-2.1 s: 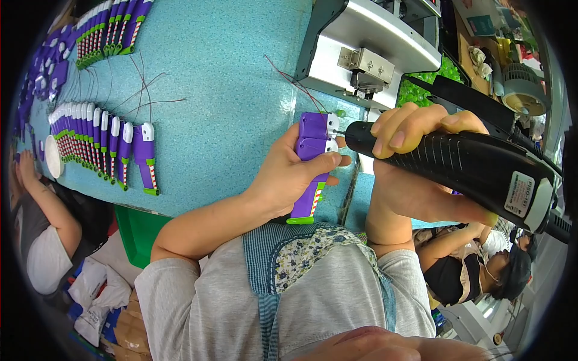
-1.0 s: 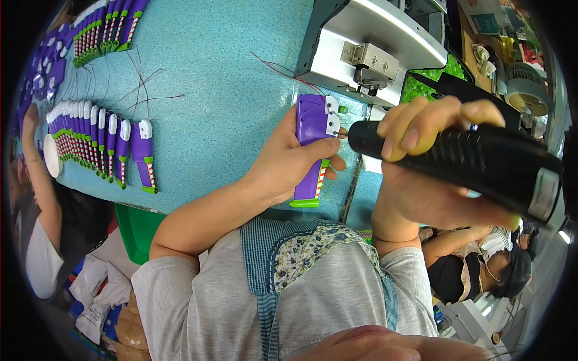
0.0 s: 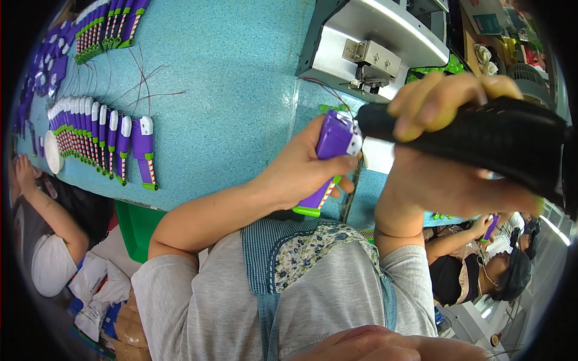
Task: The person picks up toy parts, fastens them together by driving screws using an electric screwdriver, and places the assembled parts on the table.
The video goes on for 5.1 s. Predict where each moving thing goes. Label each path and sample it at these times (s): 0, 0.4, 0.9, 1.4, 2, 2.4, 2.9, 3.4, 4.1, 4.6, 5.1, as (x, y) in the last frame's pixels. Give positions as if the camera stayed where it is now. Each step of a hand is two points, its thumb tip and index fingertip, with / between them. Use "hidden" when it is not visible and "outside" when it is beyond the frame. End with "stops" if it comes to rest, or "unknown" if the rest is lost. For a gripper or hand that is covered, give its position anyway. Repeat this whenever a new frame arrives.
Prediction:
black electric screwdriver: (470, 137) (471, 168) (457, 179) (487, 169) (466, 163) (460, 168) (488, 110) (468, 177) (478, 151) (458, 170) (465, 154)
pair of purple toy wings: (329, 161) (330, 159) (324, 163) (260, 75) (290, 27) stops
pair of purple toy wings: (135, 152) (135, 152) (135, 152) (135, 152) (140, 153) (175, 161) (278, 161) (316, 159) (317, 150) (316, 148) (326, 161)
left hand: (357, 162)/(348, 127) (359, 156)/(349, 128) (354, 158)/(345, 131) (255, 22)/(286, 51) (137, 128)/(129, 123) (183, 142)/(152, 116) (302, 154)/(288, 126) (345, 151)/(337, 128) (342, 144)/(332, 118) (339, 143)/(329, 115) (352, 156)/(342, 127)
right hand: (521, 233)/(505, 76) (511, 272)/(523, 121) (494, 283)/(491, 115) (520, 235)/(520, 125) (513, 221)/(489, 110) (506, 225)/(476, 112) (520, 202)/(507, 69) (487, 264)/(481, 126) (518, 240)/(515, 102) (498, 255)/(475, 113) (510, 246)/(502, 100)

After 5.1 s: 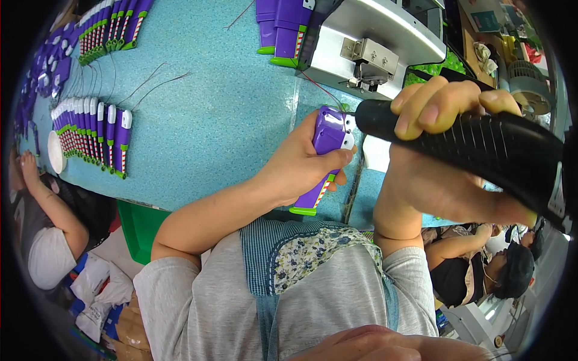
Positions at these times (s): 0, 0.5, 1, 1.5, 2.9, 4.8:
black electric screwdriver: (468, 144) (457, 141) (458, 163) (461, 162) (468, 160) (479, 155)
pair of purple toy wings: (325, 159) (329, 162) (327, 157) (319, 158) (224, 17) (224, 17)
pair of purple toy wings: (117, 141) (117, 141) (117, 141) (117, 141) (173, 159) (309, 145)
left hand: (352, 154)/(341, 125) (359, 160)/(350, 130) (352, 149)/(345, 128) (351, 150)/(343, 127) (173, 137)/(139, 116) (336, 141)/(325, 112)
right hand: (519, 242)/(504, 84) (507, 236)/(476, 78) (504, 289)/(504, 100) (501, 282)/(469, 86) (522, 232)/(495, 100) (528, 261)/(527, 108)

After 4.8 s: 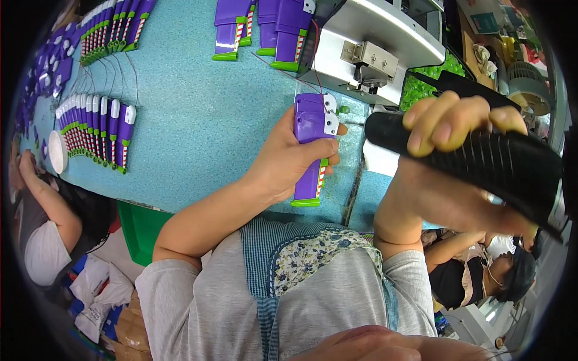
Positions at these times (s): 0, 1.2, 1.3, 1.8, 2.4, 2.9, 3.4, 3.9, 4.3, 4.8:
black electric screwdriver: (470, 155) (451, 143) (449, 145) (475, 106) (446, 159) (467, 124) (458, 144) (453, 153) (462, 183) (461, 187)
pair of purple toy wings: (312, 148) (326, 164) (325, 164) (327, 158) (322, 159) (251, 73) (261, 26) stops
pair of purple toy wings: (121, 136) (121, 136) (121, 136) (121, 136) (121, 136) (121, 136) (123, 115) (166, 147) (265, 162) (314, 165)
left hand: (337, 144)/(327, 117) (353, 164)/(345, 129) (354, 163)/(346, 128) (356, 153)/(346, 127) (351, 154)/(344, 126) (268, 37)/(268, 52) (130, 102)/(124, 100) (177, 137)/(141, 115) (295, 162)/(281, 130) (343, 156)/(334, 130)
right hand: (522, 254)/(513, 111) (508, 250)/(477, 81) (498, 237)/(461, 84) (534, 206)/(515, 66) (506, 249)/(473, 97) (522, 220)/(500, 74) (521, 219)/(479, 95) (512, 223)/(470, 96) (508, 268)/(503, 130) (485, 280)/(491, 149)

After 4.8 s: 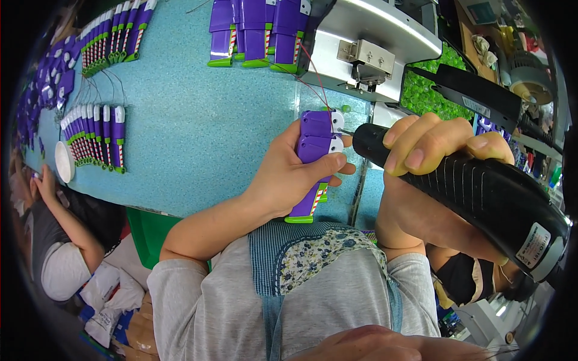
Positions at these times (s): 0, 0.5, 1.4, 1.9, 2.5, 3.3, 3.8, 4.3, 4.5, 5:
black electric screwdriver: (462, 182) (476, 123) (463, 137) (452, 152) (475, 95) (444, 150) (468, 126) (460, 137) (454, 140) (458, 163)
pair of purple toy wings: (314, 165) (315, 149) (318, 145) (330, 162) (328, 157) (324, 159) (268, 44) (280, 31) stops
pair of purple toy wings: (114, 138) (114, 138) (114, 138) (114, 138) (114, 138) (114, 138) (114, 138) (118, 129) (139, 140) (217, 156)
left hand: (343, 155)/(334, 128) (345, 134)/(336, 118) (344, 139)/(331, 112) (357, 160)/(350, 130) (360, 150)/(347, 128) (353, 148)/(346, 129) (294, 15)/(268, 9) (117, 123)/(109, 122) (142, 122)/(122, 119) (245, 154)/(225, 127)
right hand: (491, 278)/(491, 141) (540, 239)/(524, 71) (529, 237)/(499, 80) (506, 275)/(487, 103) (546, 217)/(524, 56) (504, 263)/(466, 86) (533, 223)/(505, 70) (523, 218)/(485, 82) (517, 227)/(477, 81) (522, 243)/(489, 101)

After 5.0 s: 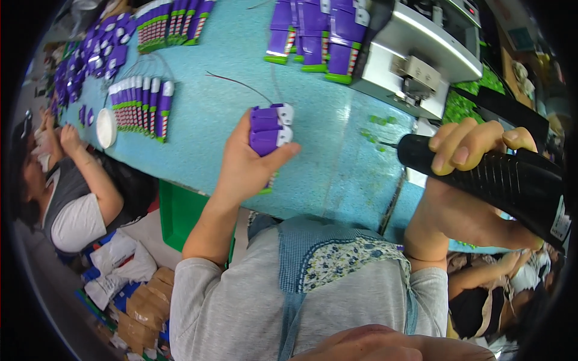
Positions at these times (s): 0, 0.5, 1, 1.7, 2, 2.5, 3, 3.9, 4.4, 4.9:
black electric screwdriver: (486, 177) (484, 192) (504, 127) (484, 171) (496, 108) (485, 147) (488, 155) (489, 160) (483, 172) (466, 131)
pair of purple toy wings: (269, 144) (358, 168) (361, 154) (363, 152) (366, 157) (375, 168) (377, 168) (377, 162) (373, 165) (350, 177)
left hand: (296, 148)/(280, 120) (384, 165)/(380, 142) (388, 145)/(381, 129) (386, 150)/(376, 119) (392, 157)/(385, 128) (401, 173)/(399, 143) (402, 171)/(399, 141) (403, 158)/(396, 139) (402, 162)/(396, 140) (346, 155)/(382, 169)
right hand: (534, 262)/(515, 123) (514, 246)/(514, 162) (548, 250)/(544, 89) (522, 271)/(503, 109) (529, 139)/(532, 52) (532, 258)/(509, 92) (528, 281)/(522, 108) (540, 273)/(533, 114) (533, 280)/(523, 109) (397, 139)/(438, 87)

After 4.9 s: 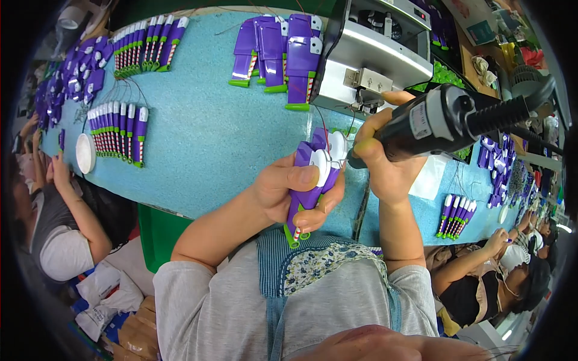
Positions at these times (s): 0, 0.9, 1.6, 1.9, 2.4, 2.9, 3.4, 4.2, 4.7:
black electric screwdriver: (417, 128) (400, 99) (432, 132) (427, 131) (428, 142) (412, 136) (446, 137) (448, 164) (466, 110)
pair of purple toy wings: (312, 185) (295, 155) (233, 50) (219, 48) stops
pair of purple toy wings: (135, 135) (135, 135) (135, 135) (138, 121) (159, 139) (209, 152) (272, 152) (328, 174) (328, 165)
left hand: (304, 166)/(341, 175) (295, 144)/(327, 142) (217, 47)/(210, 41) (153, 120)/(131, 114) (161, 121)/(143, 114) (232, 161)/(227, 125) (286, 143)/(285, 120) (353, 164)/(346, 145) (353, 149)/(344, 139)
right hand: (351, 146)/(388, 93) (322, 141)/(363, 78) (433, 145)/(423, 79) (437, 139)/(423, 79) (439, 149)/(422, 88) (365, 164)/(383, 99) (392, 170)/(406, 93) (489, 243)/(446, 112) (538, 203)/(502, 61)

